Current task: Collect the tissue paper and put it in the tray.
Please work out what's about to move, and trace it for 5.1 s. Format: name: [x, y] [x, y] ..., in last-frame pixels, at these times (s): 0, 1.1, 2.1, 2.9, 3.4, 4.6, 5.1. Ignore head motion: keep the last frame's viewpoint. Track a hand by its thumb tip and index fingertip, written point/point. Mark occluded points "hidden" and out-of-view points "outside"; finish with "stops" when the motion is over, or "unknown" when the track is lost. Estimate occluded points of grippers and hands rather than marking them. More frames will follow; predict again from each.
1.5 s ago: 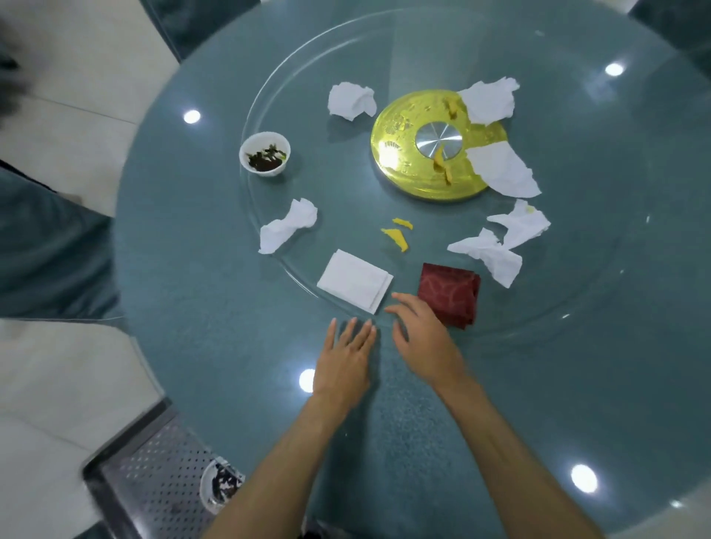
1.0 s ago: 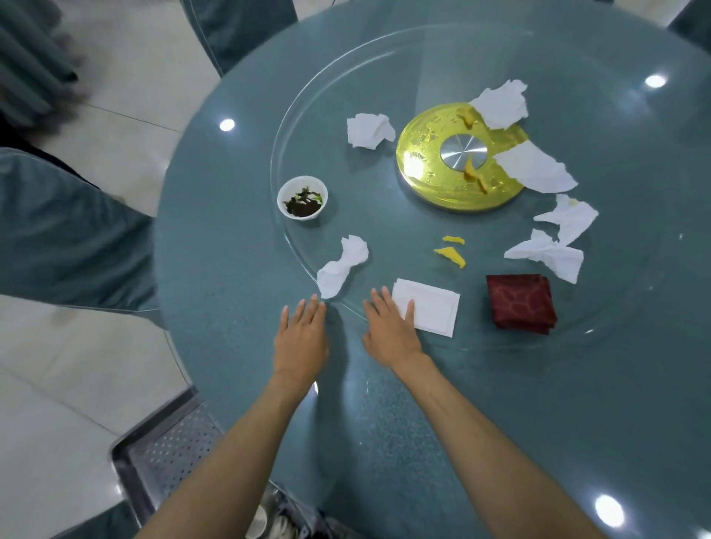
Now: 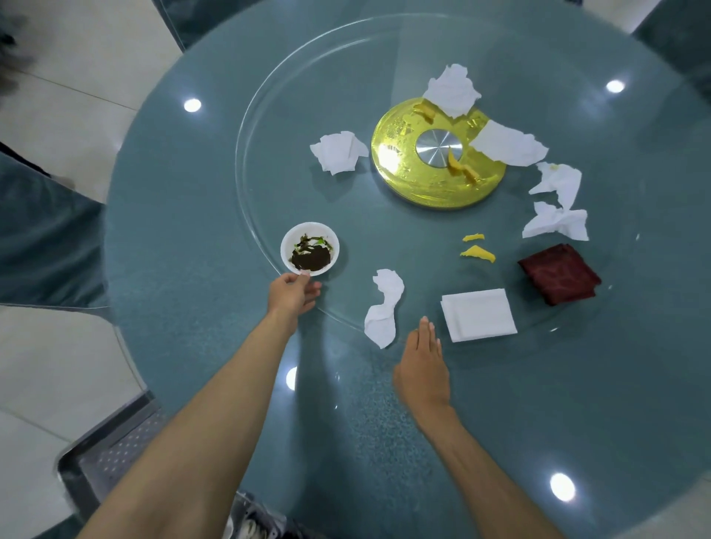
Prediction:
small white sauce bowl: [310, 249] outside outside outside hidden hidden hidden
crumpled white tissue: [383, 308] [383, 308] [383, 308] [383, 308] [383, 308] [383, 308] [417, 307]
left hand: [307, 272]/[306, 280] outside outside outside outside [338, 343]/[345, 303] [369, 364]/[380, 325]
right hand: [415, 365]/[419, 332] outside outside outside outside [428, 403]/[434, 352] [416, 337]/[412, 298]

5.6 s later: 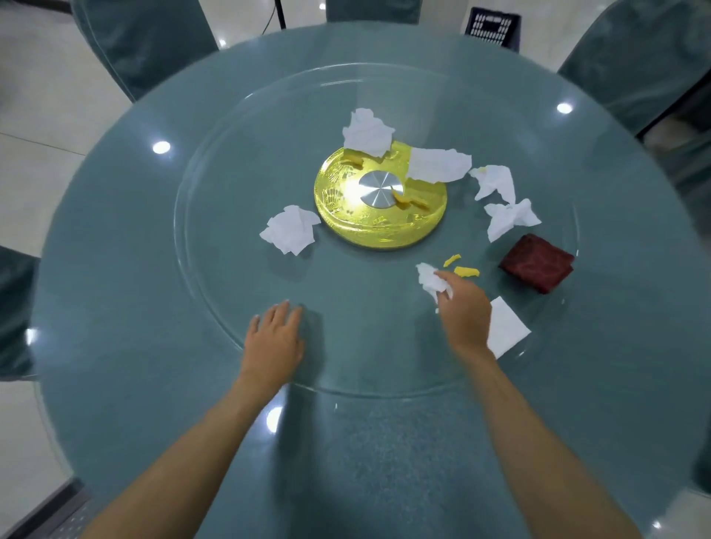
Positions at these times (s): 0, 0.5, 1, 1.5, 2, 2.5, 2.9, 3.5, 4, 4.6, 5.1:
crumpled white tissue: [433, 282] [464, 262] [460, 237] [445, 243] [281, 249] [327, 264] [431, 339] [365, 358] [453, 287] [428, 293] [422, 270]
crumpled white tissue: [511, 218] [511, 218] [511, 218] [511, 218] [511, 218] [511, 218] [511, 218] [511, 218] [489, 272] hidden hidden
left hand: [286, 358]/[293, 328] [274, 351]/[277, 319] [279, 357]/[282, 323] [269, 338]/[270, 315] [265, 338]/[265, 318] [281, 341]/[273, 329] [282, 318]/[269, 300] [323, 364]/[335, 333] [337, 339]/[330, 311] [371, 320]/[368, 308] [348, 297]/[341, 298]
right hand: [445, 291]/[437, 275] [481, 282]/[470, 271] [469, 245]/[467, 234] [450, 260]/[453, 245] [296, 250]/[285, 244] [338, 275]/[325, 261] [432, 357]/[422, 340] [376, 373]/[358, 356] [463, 301]/[454, 277] [436, 301]/[433, 286] [423, 273]/[423, 241]

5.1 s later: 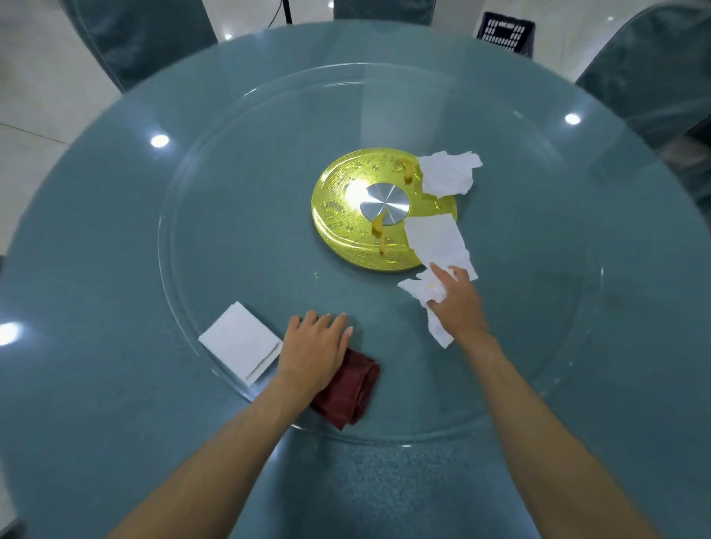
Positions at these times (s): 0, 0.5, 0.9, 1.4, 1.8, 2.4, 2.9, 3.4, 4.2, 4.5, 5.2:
crumpled white tissue: [429, 298] [405, 291] [357, 243] [362, 250] [447, 206] [447, 177] [416, 197] [409, 304] [403, 271] [390, 321] outside
flat white tissue: [439, 242] [415, 249] hidden hidden hidden hidden hidden hidden hidden hidden hidden
curved orange peel piece: [407, 172] [407, 172] [407, 172] [407, 172] [407, 172] [407, 172] [408, 215] [409, 259] hidden hidden hidden
left hand: [344, 329]/[337, 327] [361, 301]/[361, 278] [340, 302]/[343, 283] [348, 294]/[352, 273] [379, 284]/[367, 262] [371, 288]/[360, 263] [368, 287]/[358, 261] [350, 314]/[353, 279] [333, 388]/[323, 337] [321, 388]/[318, 335] outside
right hand: [430, 302]/[431, 266] [401, 289]/[410, 268] [354, 246]/[363, 227] [375, 255]/[368, 233] [456, 199]/[457, 190] [450, 179]/[460, 176] [424, 209]/[423, 193] [414, 312]/[410, 300] [411, 283]/[405, 266] [390, 315]/[388, 323] outside

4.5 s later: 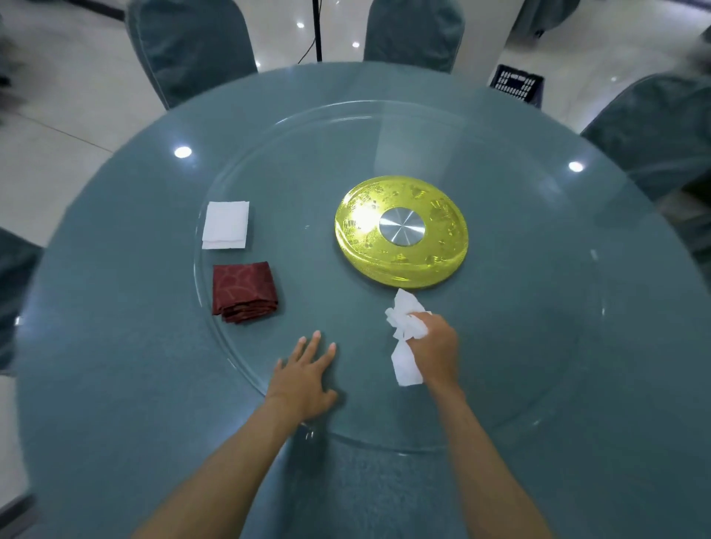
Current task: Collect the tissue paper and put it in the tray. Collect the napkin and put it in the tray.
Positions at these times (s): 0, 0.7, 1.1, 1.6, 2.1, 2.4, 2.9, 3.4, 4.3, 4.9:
crumpled white tissue: [405, 331] outside outside outside outside outside outside outside outside outside
left hand: [332, 392]/[333, 342] outside outside outside outside outside outside outside outside outside
right hand: [403, 328]/[401, 334] outside outside outside outside outside outside outside outside outside

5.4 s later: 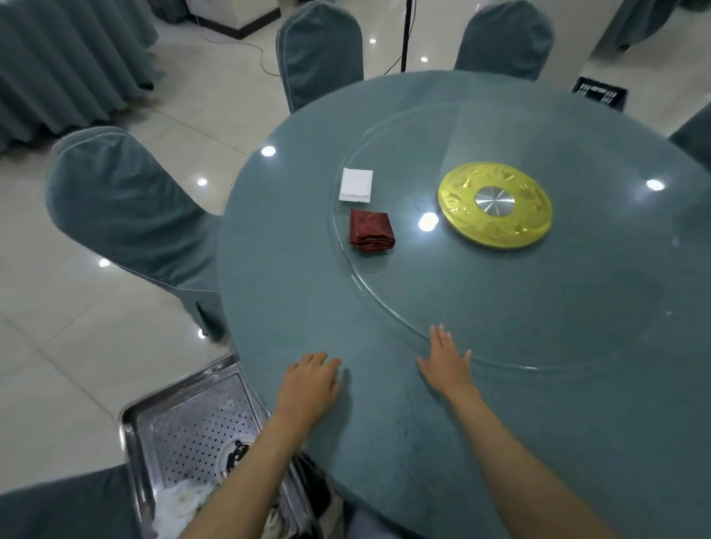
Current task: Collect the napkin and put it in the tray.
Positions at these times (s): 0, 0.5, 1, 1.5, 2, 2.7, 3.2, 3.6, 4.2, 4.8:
folded white napkin: [355, 186] [355, 186] [355, 186] [355, 186] [355, 186] [404, 305] [399, 311] [395, 327] [367, 344] [232, 432]
left hand: [330, 391]/[329, 388] [368, 374]/[376, 348] [375, 352]/[382, 324] [380, 340]/[384, 313] [392, 333]/[400, 304] [402, 325]/[403, 313] [398, 307]/[375, 298] [403, 317]/[371, 294] [366, 339]/[371, 324] [219, 458]/[204, 418]
right hand: [418, 358]/[435, 327] [444, 371]/[457, 352] [456, 360]/[474, 342] [495, 396]/[501, 356] [544, 401]/[546, 364] [433, 288]/[434, 279] [421, 300]/[423, 297] [419, 319]/[418, 313] [386, 344]/[379, 331] [247, 445]/[239, 433]

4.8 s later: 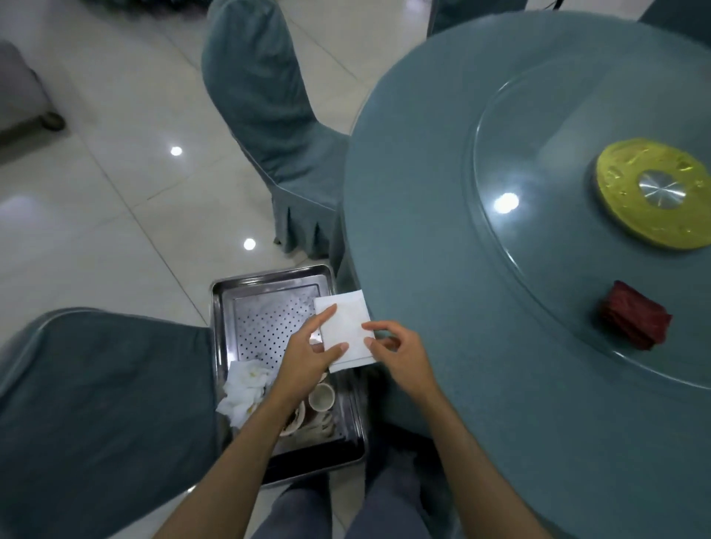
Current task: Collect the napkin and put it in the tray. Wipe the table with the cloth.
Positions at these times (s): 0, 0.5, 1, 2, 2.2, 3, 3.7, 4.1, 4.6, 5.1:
folded white napkin: [347, 330] [247, 343] [293, 315] [315, 314] [315, 312] [317, 316] [317, 316] [317, 316] hidden hidden
left hand: [347, 347]/[336, 307] [267, 353]/[260, 323] [302, 323]/[299, 299] [307, 327]/[310, 309] [323, 327]/[323, 311] [301, 332]/[298, 313] [434, 350]/[425, 335] [521, 320]/[506, 311] [538, 295]/[548, 264] [536, 322]/[553, 286]
right hand: [370, 345]/[365, 332] [322, 359]/[322, 341] [336, 368]/[339, 337] [336, 360]/[340, 333] [335, 359]/[340, 333] [332, 348]/[332, 331] [509, 393]/[526, 377] [602, 369]/[623, 352] [618, 314]/[634, 295] [617, 342]/[637, 329]

